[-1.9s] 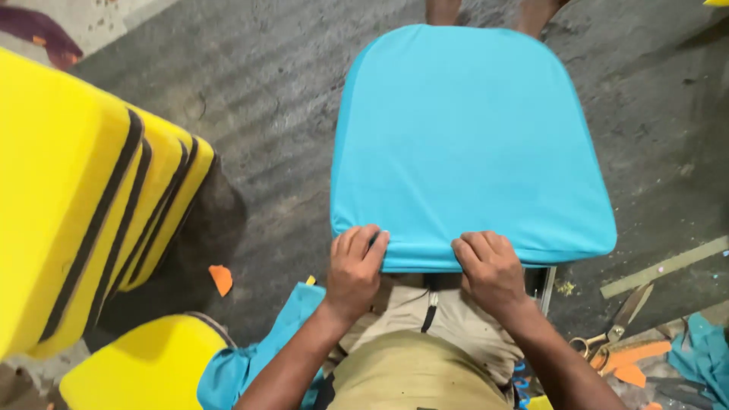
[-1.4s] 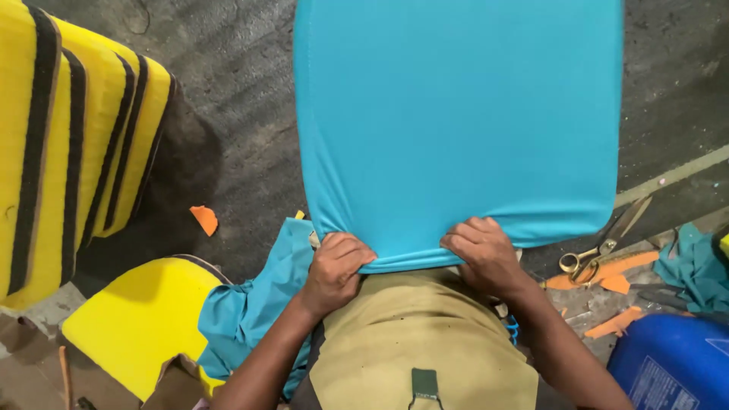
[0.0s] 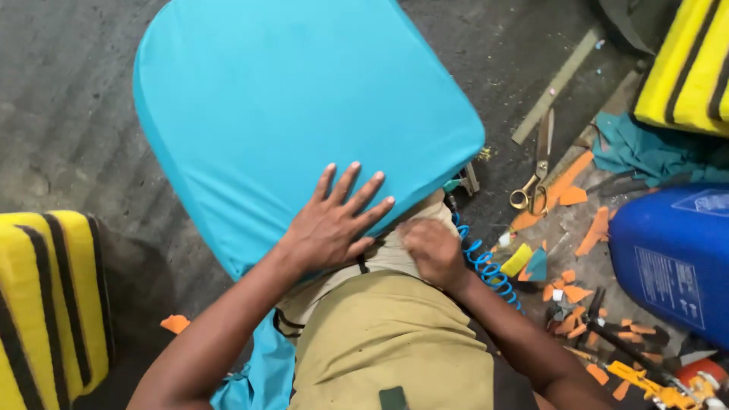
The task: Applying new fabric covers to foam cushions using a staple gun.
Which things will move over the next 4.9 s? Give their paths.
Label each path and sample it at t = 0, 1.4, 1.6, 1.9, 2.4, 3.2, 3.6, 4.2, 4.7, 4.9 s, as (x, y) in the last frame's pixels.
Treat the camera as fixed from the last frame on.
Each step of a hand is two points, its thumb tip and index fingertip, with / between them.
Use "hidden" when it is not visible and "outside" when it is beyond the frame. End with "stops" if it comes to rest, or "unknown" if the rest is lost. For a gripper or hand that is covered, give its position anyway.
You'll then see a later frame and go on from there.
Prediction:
foam cushion with wooden base and turquoise cover: (305, 114) (302, 118) (292, 116) (298, 111) (347, 125) (256, 152) (223, 158) (237, 140) (247, 137) (245, 145)
teal pneumatic staple gun: (461, 180) (461, 180) (461, 180) (461, 180) (461, 180) (461, 180) (461, 180) (450, 158) (341, 50) (222, 49)
left hand: (377, 246)/(395, 201) (422, 201)/(435, 151) (424, 193)/(415, 136) (375, 153)/(345, 92) (443, 170)/(424, 72) (236, 78)/(136, 34) (188, 96)/(88, 71) (185, 104)/(94, 72) (210, 99)/(103, 69) (207, 101)/(102, 73)
right hand: (412, 237)/(411, 231) (454, 144)/(424, 142) (432, 128)/(411, 133) (426, 130)/(409, 130) (507, 85)/(468, 62) (230, 10)/(244, 47) (178, 40)/(186, 66) (447, 162)/(455, 157) (355, 97)/(353, 79) (275, 100)/(261, 76)

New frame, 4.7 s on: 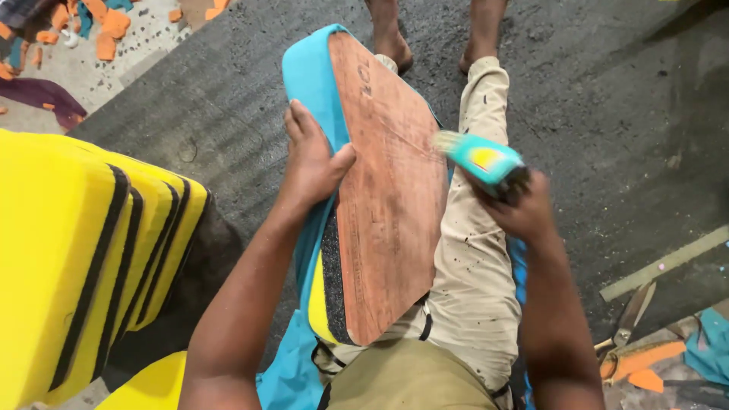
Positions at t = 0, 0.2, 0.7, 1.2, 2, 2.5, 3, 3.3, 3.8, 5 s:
foam cushion with wooden base and turquoise cover: (364, 188) (361, 194) (360, 191) (366, 184) (292, 204) (297, 200) (302, 197) (306, 196) (306, 191) (300, 202)
teal pneumatic staple gun: (484, 165) (393, 136) (458, 135) (501, 276) outside stops
left hand: (351, 149)/(289, 103) (349, 150)/(287, 106) (356, 148)/(292, 101) (328, 241)/(328, 169) (284, 323)/(278, 316) (281, 288)/(293, 294) (284, 288)/(297, 299) (282, 294)/(295, 295) (285, 303)/(280, 295) (296, 336)/(288, 341)
right hand: (471, 193)/(475, 177) (404, 172)/(401, 149) (459, 171)/(467, 148) (518, 260)/(541, 248) (307, 270)/(297, 267) (283, 272)/(278, 275) (288, 285)/(267, 272) (282, 279)/(276, 269) (275, 272)/(280, 261) (307, 323)/(311, 313)

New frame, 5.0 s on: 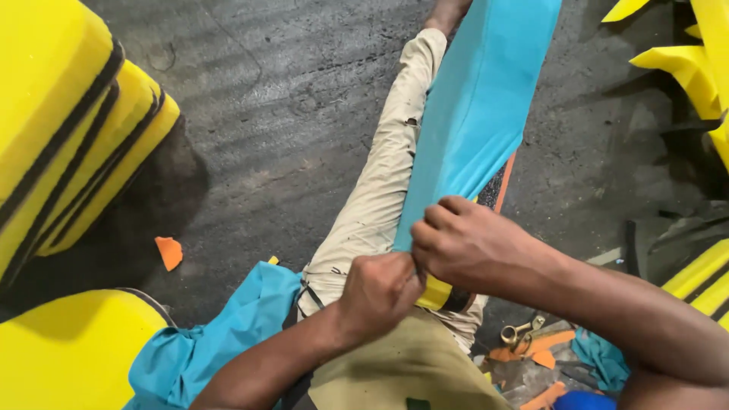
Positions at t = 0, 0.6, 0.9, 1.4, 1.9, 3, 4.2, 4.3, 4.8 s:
foam cushion with wooden base and turquoise cover: (475, 137) (474, 155) (478, 159) (469, 157) (455, 131) (466, 143) (510, 148) (528, 153) (513, 157)
teal pneumatic staple gun: (541, 281) (541, 281) (541, 281) (541, 281) (541, 281) (568, 230) (534, 256) (513, 267) (506, 276)
left hand: (418, 274)/(405, 279) (464, 313)/(463, 305) (460, 317)/(468, 301) (430, 225)/(424, 168) (445, 234)/(403, 156) (445, 227)/(408, 160) (456, 245)/(412, 161) (454, 250)/(436, 175) (496, 212)/(473, 143)
right hand: (438, 261)/(442, 252) (495, 255)/(478, 259) (483, 254)/(478, 264) (486, 248)/(482, 258) (455, 226)/(455, 237) (523, 249)/(530, 237) (516, 262)/(536, 261) (502, 271)/(525, 270) (528, 185)/(520, 194)

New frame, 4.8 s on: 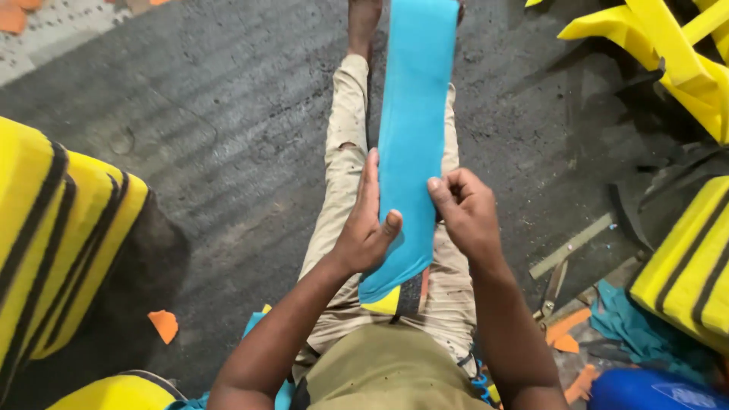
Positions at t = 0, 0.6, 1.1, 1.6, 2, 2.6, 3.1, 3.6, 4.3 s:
foam cushion with wooden base and turquoise cover: (412, 159) (411, 150) (412, 150) (421, 144) (415, 153) (398, 157) (401, 156) (409, 150) (399, 147)
teal pneumatic staple gun: (488, 256) (485, 267) (485, 267) (485, 267) (485, 267) (485, 267) (485, 267) (485, 267) (430, 144)
left hand: (399, 219)/(372, 157) (398, 181)/(372, 123) (394, 160)/(371, 115) (349, 160)/(373, 117) (358, 164)/(382, 117) (395, 162)/(356, 120) (406, 157)/(344, 121) (398, 159)/(341, 117) (394, 159)/(342, 113)
right hand: (439, 180)/(437, 190) (444, 163)/(447, 169) (457, 152)/(450, 166) (466, 151)/(467, 158) (468, 152)/(473, 166) (430, 152)/(434, 169) (420, 164)/(423, 178) (482, 267)/(502, 259) (441, 162)/(434, 138)

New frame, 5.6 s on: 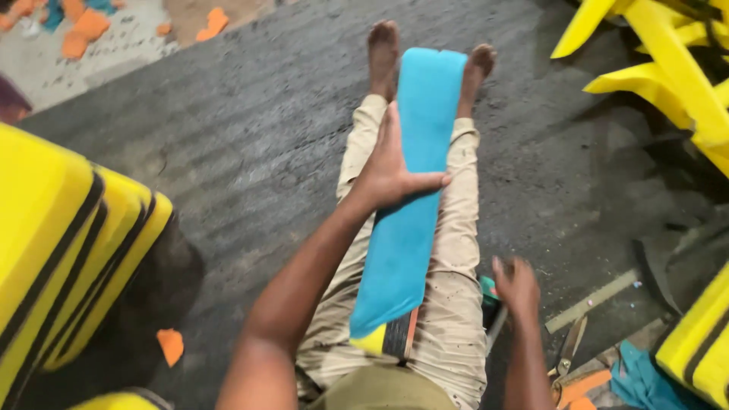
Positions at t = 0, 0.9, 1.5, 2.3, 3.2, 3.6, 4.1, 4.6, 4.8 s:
foam cushion with wooden base and turquoise cover: (410, 205) (406, 209) (416, 207) (395, 182) (419, 217) (413, 216) (401, 224) (402, 232) (407, 232)
teal pneumatic staple gun: (492, 302) (511, 321) (511, 321) (511, 321) (511, 321) (511, 321) (511, 321) (539, 321) (556, 220)
left hand: (445, 184)/(390, 100) (415, 58)/(412, 26) (452, 63)/(426, 28) (391, 170)/(390, 126) (474, 75)/(435, 34) (470, 75)/(443, 54) (430, 86)/(417, 69) (430, 97)/(413, 80) (429, 97)/(415, 76)
right hand: (492, 261)/(502, 261) (458, 49)/(463, 81) (479, 50)/(475, 58) (495, 47)/(471, 64) (478, 68)/(467, 87) (484, 117)/(478, 128) (489, 359)/(492, 359) (519, 315)/(529, 316) (526, 240)/(531, 223)

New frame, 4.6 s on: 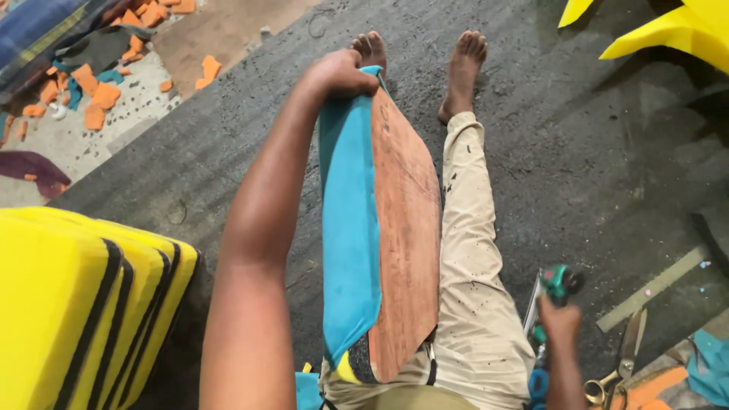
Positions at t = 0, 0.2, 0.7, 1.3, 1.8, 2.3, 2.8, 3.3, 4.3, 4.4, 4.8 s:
foam cushion with wooden base and turquoise cover: (376, 225) (375, 226) (368, 232) (369, 233) (374, 212) (373, 219) (351, 231) (341, 227) (360, 196) (362, 195) (333, 200)
teal pneumatic staple gun: (552, 296) (513, 190) (411, 98) (415, 126) (536, 199) (501, 253) (460, 317) stops
left hand: (371, 88)/(357, 74) (365, 90)/(353, 71) (360, 93)/(346, 76) (363, 92)/(351, 76) (360, 108)/(349, 91) (342, 338)/(329, 320) (356, 376)/(345, 369) (354, 369)/(348, 359) (390, 351)/(402, 340) (395, 361)/(403, 348) (346, 361)/(371, 356)
right hand: (534, 292)/(549, 292) (498, 214)/(506, 195) (411, 125)/(422, 132) (418, 153)/(415, 142) (514, 216)/(527, 215) (414, 326)/(437, 276) (378, 316)/(433, 284) (373, 356)/(387, 341) (409, 347)/(413, 351) (407, 345)/(415, 355) (382, 354)/(377, 340)

